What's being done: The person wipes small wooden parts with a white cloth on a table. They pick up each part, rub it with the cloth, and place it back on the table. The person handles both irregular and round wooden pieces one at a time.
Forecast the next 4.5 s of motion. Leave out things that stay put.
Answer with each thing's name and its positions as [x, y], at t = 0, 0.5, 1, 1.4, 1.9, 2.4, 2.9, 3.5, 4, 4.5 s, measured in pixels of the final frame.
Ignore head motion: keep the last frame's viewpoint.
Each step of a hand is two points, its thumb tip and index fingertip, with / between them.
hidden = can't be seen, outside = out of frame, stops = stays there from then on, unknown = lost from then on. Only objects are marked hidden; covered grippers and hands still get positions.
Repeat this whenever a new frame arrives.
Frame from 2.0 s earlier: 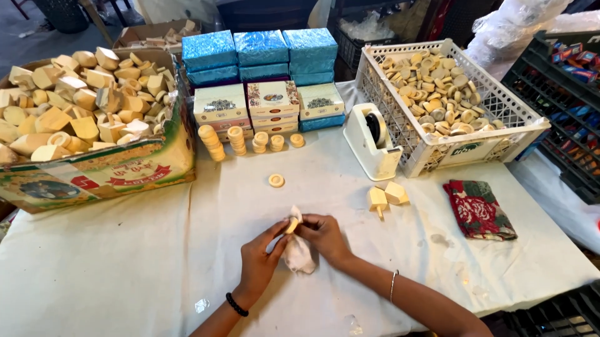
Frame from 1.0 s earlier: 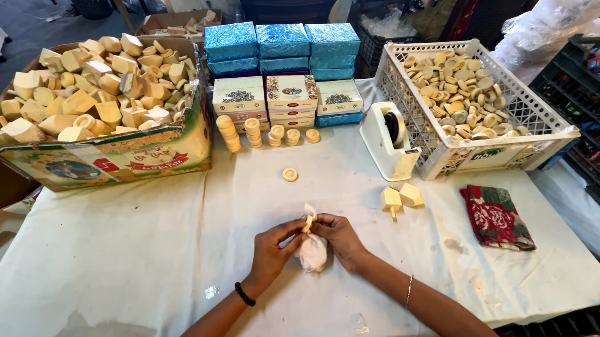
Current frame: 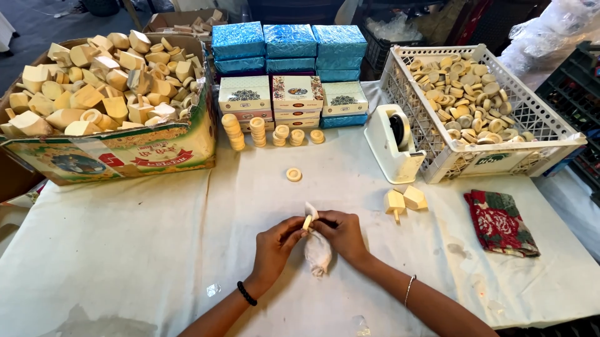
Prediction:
white wiping cloth: [318, 251] [320, 251] [351, 180] [363, 207] [320, 220] [309, 221] [321, 236] [321, 239] [321, 237] [318, 223]
round wooden disc: [307, 223] [310, 224] [354, 191] [339, 181] stops
round wooden disc: [293, 174] [293, 174] [293, 174] [293, 174] [308, 210] [311, 212] [315, 215] [312, 223] [318, 216] hidden
left hand: [305, 233]/[305, 217] [307, 237]/[306, 223] [294, 227]/[297, 219] [287, 184]/[279, 169] [305, 213]/[302, 207] [307, 223]/[306, 218] [309, 226]/[307, 216] stops
right hand: [314, 223]/[311, 217] [316, 224]/[314, 216] [359, 187]/[356, 180] [357, 183]/[354, 177] [321, 210]/[319, 206] [320, 226]/[310, 213] [319, 216]/[312, 214] [319, 226]/[317, 213] [324, 219]/[318, 212] [322, 228]/[315, 215]

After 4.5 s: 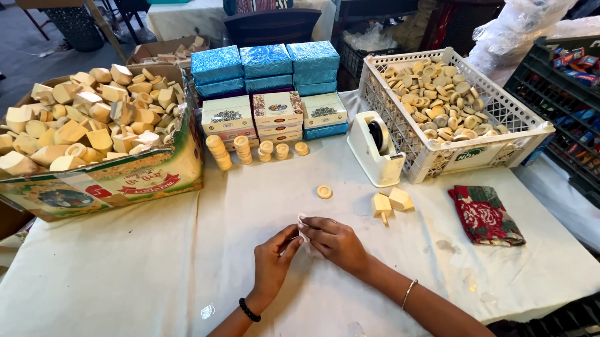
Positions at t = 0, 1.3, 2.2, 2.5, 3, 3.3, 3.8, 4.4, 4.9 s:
white wiping cloth: [306, 234] [303, 235] [311, 248] [310, 246] [314, 252] [312, 249] [301, 243] [310, 244] [309, 256]
right hand: [310, 239]/[302, 226] [309, 240]/[306, 232] [310, 240]/[304, 227] [308, 235]/[305, 221] [312, 231]/[305, 219] [310, 234]/[303, 218] [303, 245]/[291, 224] [313, 226]/[308, 222] [309, 234]/[302, 225]

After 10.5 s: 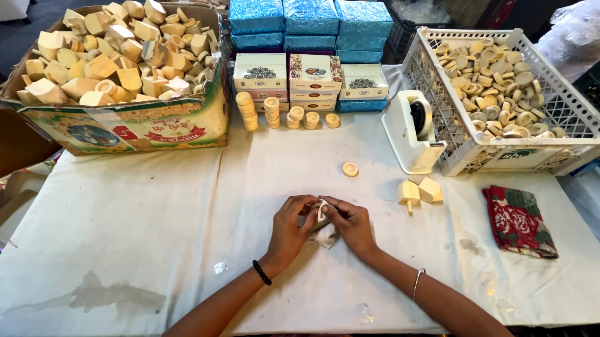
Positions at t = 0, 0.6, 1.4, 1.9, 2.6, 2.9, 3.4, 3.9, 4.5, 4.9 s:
white wiping cloth: [324, 232] [324, 233] [325, 233] [325, 233] [326, 232] [325, 234] [327, 232] [328, 235] [322, 228] [345, 246]
round wooden disc: [321, 212] [319, 213] [318, 210] [317, 210] [319, 211] [319, 214] [317, 209] [322, 214] [309, 201] [291, 193]
left hand: [317, 211]/[316, 199] [314, 212]/[314, 201] [317, 211]/[315, 198] [317, 213]/[315, 199] [317, 214]/[313, 204] [316, 211]/[316, 203] [321, 217]/[321, 201] [325, 226]/[316, 204] [304, 208]/[309, 197] [301, 218]/[315, 202]
right hand: [326, 209]/[321, 199] [324, 211]/[321, 200] [325, 210]/[320, 200] [325, 210]/[320, 200] [326, 210]/[323, 200] [325, 212]/[321, 202] [328, 207]/[325, 199] [328, 211]/[322, 202] [326, 210]/[322, 197] [338, 213]/[334, 211]

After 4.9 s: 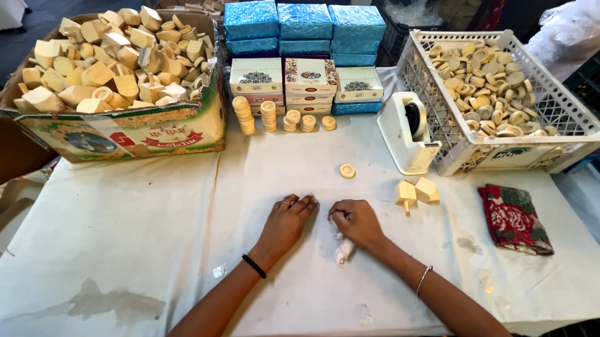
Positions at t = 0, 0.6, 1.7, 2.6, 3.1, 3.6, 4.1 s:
white wiping cloth: [343, 246] [357, 229] [333, 203] [358, 198] [346, 229] [357, 208] [354, 212]
round wooden disc: [347, 171] [280, 174] [285, 175] stops
round wooden disc: [289, 194] [263, 183] [271, 185] stops
wooden spinning top with stem: [405, 194] [405, 194] hidden [319, 207] [328, 229] [336, 217] [334, 221]
left hand: [299, 219]/[312, 203] [292, 207]/[287, 183] [320, 229]/[321, 204] [321, 220]/[312, 196] [325, 227]/[333, 228] [331, 229]/[324, 204] [328, 236]/[329, 209]
right hand: [336, 213]/[331, 211] [342, 193]/[335, 180] [336, 228]/[325, 201] [354, 206]/[351, 192] [342, 225]/[334, 210] [347, 205]/[342, 197] [346, 209]/[339, 201]

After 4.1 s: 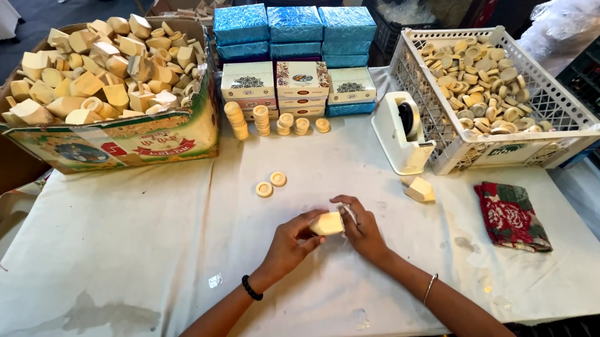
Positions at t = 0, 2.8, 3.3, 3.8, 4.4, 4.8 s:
white wiping cloth: [349, 213] hidden hidden hidden [330, 200] [307, 226]
wooden spinning top with stem: [328, 224] [320, 213] [326, 212] [319, 218] [312, 221] [303, 229]
right hand: [341, 211]/[334, 203] [335, 202]/[327, 195] [327, 204]/[321, 193] [316, 213]/[321, 202] [321, 213]/[326, 185] [322, 230]/[305, 214]

